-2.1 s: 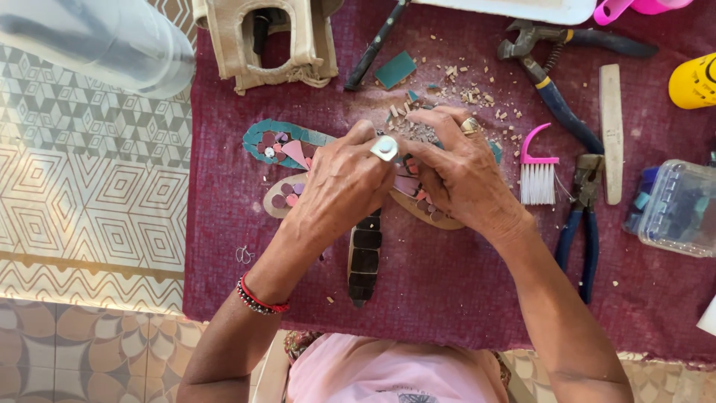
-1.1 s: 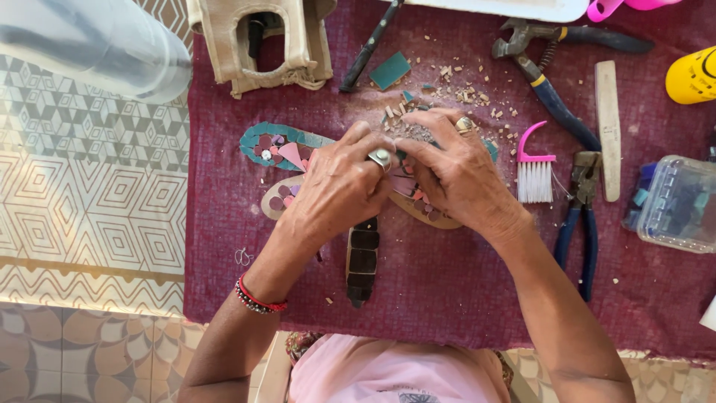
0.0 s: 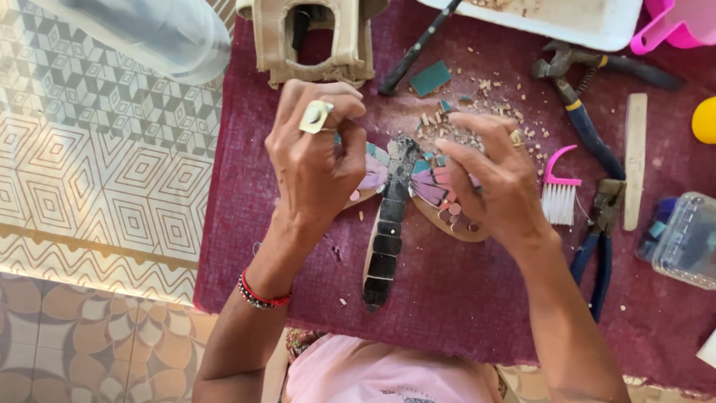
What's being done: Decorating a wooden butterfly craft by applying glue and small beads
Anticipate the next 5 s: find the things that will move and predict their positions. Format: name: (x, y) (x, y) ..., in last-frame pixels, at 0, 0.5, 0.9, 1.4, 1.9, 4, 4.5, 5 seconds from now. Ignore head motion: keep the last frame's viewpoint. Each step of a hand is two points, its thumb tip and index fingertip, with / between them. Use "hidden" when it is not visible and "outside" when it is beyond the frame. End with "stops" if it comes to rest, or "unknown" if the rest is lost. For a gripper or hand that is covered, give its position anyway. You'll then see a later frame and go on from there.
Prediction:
yellow glue bottle: (706, 120) (706, 120) (706, 120) (706, 120) (706, 120) hidden outside (608, 115)
small teal mosaic tile: (422, 166) (422, 166) (422, 166) (434, 159) (448, 151) (388, 103) (354, 96) (330, 85)
left hand: (341, 114)/(360, 117) (353, 108)/(368, 117) (362, 115)/(377, 121) (427, 154)/(410, 154) (418, 171)/(416, 164) (391, 114)/(390, 92) (360, 100)/(357, 81) (334, 90)/(323, 66)
right hand: (456, 156)/(437, 148) (441, 133)/(434, 133) (432, 145)/(437, 145) (452, 126)/(448, 113) (458, 140)/(451, 137) unknown

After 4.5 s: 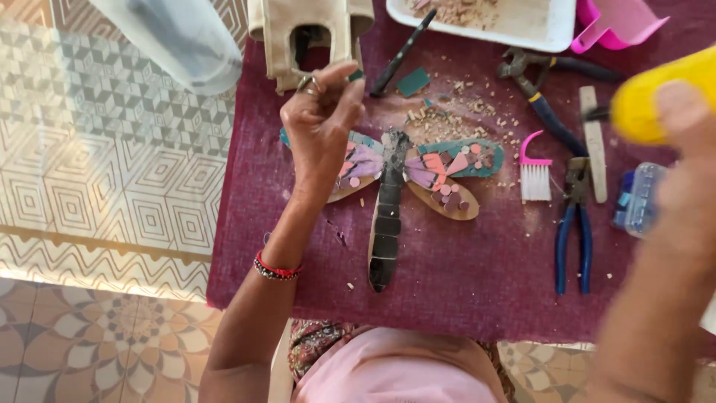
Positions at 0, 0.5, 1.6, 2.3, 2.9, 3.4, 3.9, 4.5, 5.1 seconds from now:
yellow glue bottle: (666, 101) (559, 86) (572, 102) (535, 85) (525, 84) (526, 82) (524, 82) (511, 80) (518, 90)
small teal mosaic tile: (356, 76) (337, 65) (319, 59) (341, 69) (343, 71) (344, 72) (346, 73) (343, 70) (351, 76)
left hand: (360, 83)/(357, 67) (339, 73)/(329, 54) (317, 68)/(312, 54) (338, 77)/(335, 62) (339, 77)/(337, 65) (342, 79)/(339, 66) (342, 79)/(341, 67) (340, 78)/(336, 66) (347, 82)/(344, 69)
right hand: (644, 103)/(698, 59) (520, 98)/(571, 49) (493, 132)/(541, 87) (465, 120)/(556, 84) (464, 117)/(541, 81) (473, 116)/(549, 77) (464, 118)/(540, 80) (446, 132)/(466, 101) (437, 152)/(473, 80)

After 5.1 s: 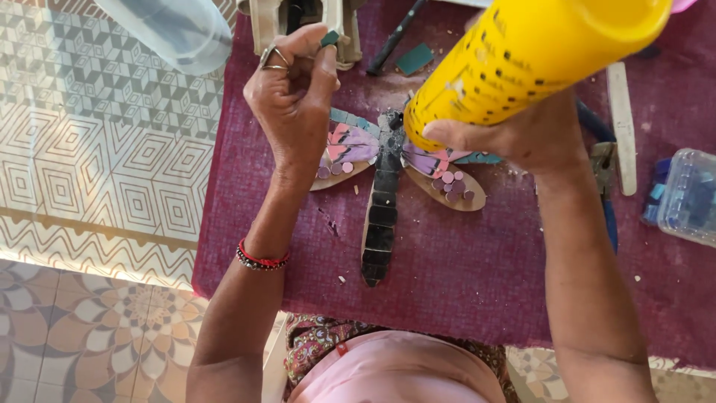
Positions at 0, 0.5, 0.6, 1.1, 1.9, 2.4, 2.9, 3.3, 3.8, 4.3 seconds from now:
yellow glue bottle: (526, 56) (495, 51) (498, 49) (532, 65) (518, 60) (532, 57) (531, 59) (537, 56) (531, 48) (527, 49)
small teal mosaic tile: (329, 39) (330, 40) (330, 40) (335, 42) (330, 40) (327, 38) (299, 23) (256, 16) stops
left hand: (328, 49)/(322, 32) (329, 50)/(324, 34) (329, 50)/(325, 33) (333, 50)/(329, 36) (328, 51)/(324, 35) (326, 48)/(321, 32) (298, 31)/(288, 19) (260, 22)/(256, 30) (254, 22)/(245, 21) (261, 20)/(251, 16)
right hand: (430, 128)/(470, 41) (444, 116)/(446, 50) (458, 118)/(450, 48) (435, 141)/(471, 52) (430, 124)/(489, 47) (444, 107)/(534, 29) (455, 100)/(542, 23) (461, 91)/(560, 19) (456, 86)/(544, 15) (462, 82)/(546, 15)

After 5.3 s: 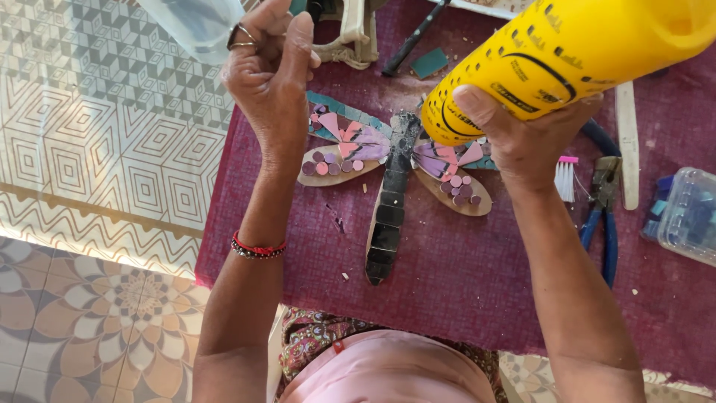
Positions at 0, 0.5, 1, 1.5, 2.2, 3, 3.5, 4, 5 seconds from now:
yellow glue bottle: (554, 62) (560, 59) (630, 39) (644, 29) (653, 30) (644, 24) (634, 26) (663, 26) (641, 27)
small teal mosaic tile: (298, 6) (394, 85) (406, 150) stops
left hand: (304, 21)/(291, 5) (390, 94)/(391, 83) (407, 167)/(415, 148) (434, 120)/(436, 107) (424, 110)/(420, 113) (417, 115)/(420, 121) (403, 117)/(401, 124) (397, 108)/(399, 116) (422, 107)/(430, 110)
right hand: (470, 91)/(557, 48) (472, 91)/(578, 49) (641, 24)/outside (663, 17)/(652, 2) (662, 21)/(649, 11) (652, 10)/(616, 4) (634, 19)/(618, 10) (687, 9)/outside (655, 15)/(630, 3)

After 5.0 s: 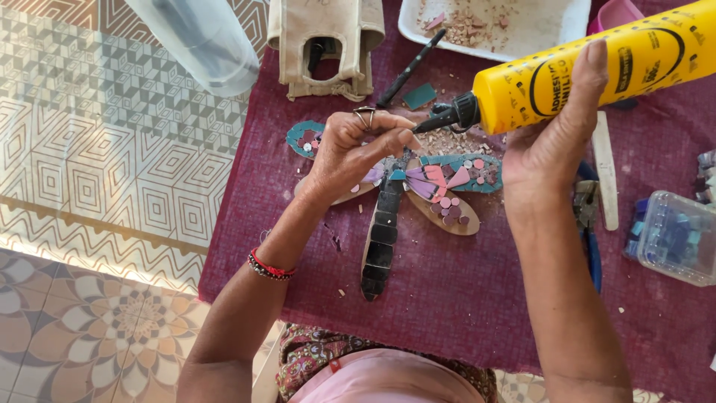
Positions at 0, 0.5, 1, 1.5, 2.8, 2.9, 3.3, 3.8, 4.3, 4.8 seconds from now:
yellow glue bottle: (593, 69) (594, 69) (590, 72) (581, 79) (577, 81) (580, 81) (584, 76) (581, 79) (596, 79) (596, 81)
left hand: (410, 135)/(417, 137) (408, 135)/(417, 134) (405, 130)/(411, 137) (394, 122)/(401, 125) (393, 127)/(394, 130) (392, 127)/(394, 131) (394, 128)/(392, 134) (396, 133)/(387, 140) (373, 118)/(363, 129) (417, 134)/(418, 111)
right hand: (597, 62)/(587, 49) (599, 60)/(588, 47) (590, 68)/(577, 55) (580, 74)/(579, 59) (578, 81)/(588, 62) (582, 79)/(591, 61) (591, 75)/(595, 57) (591, 78)/(600, 57) (609, 72)/(615, 54) (626, 77)/(632, 54)

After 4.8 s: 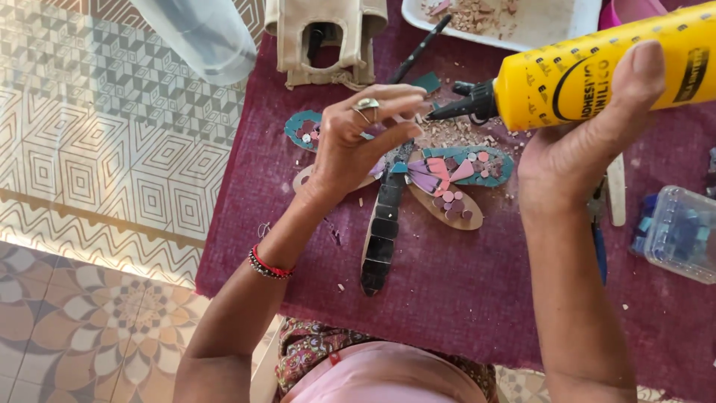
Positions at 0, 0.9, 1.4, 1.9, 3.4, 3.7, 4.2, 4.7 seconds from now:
yellow glue bottle: (613, 71) (589, 67) (554, 65) (599, 61) (523, 100) stops
left hand: (421, 126)/(423, 102) (415, 158)/(412, 160) (387, 112)/(387, 127) (358, 73)/(363, 69) (445, 173)/(435, 98) stops
right hand: (648, 65)/(652, 41) (613, 54)/(600, 29) (564, 49)/(562, 38) (603, 54)/(618, 33) (446, 128)/(535, 92) (447, 130)/(532, 96) (450, 125)/(536, 99) (453, 124)/(536, 99)

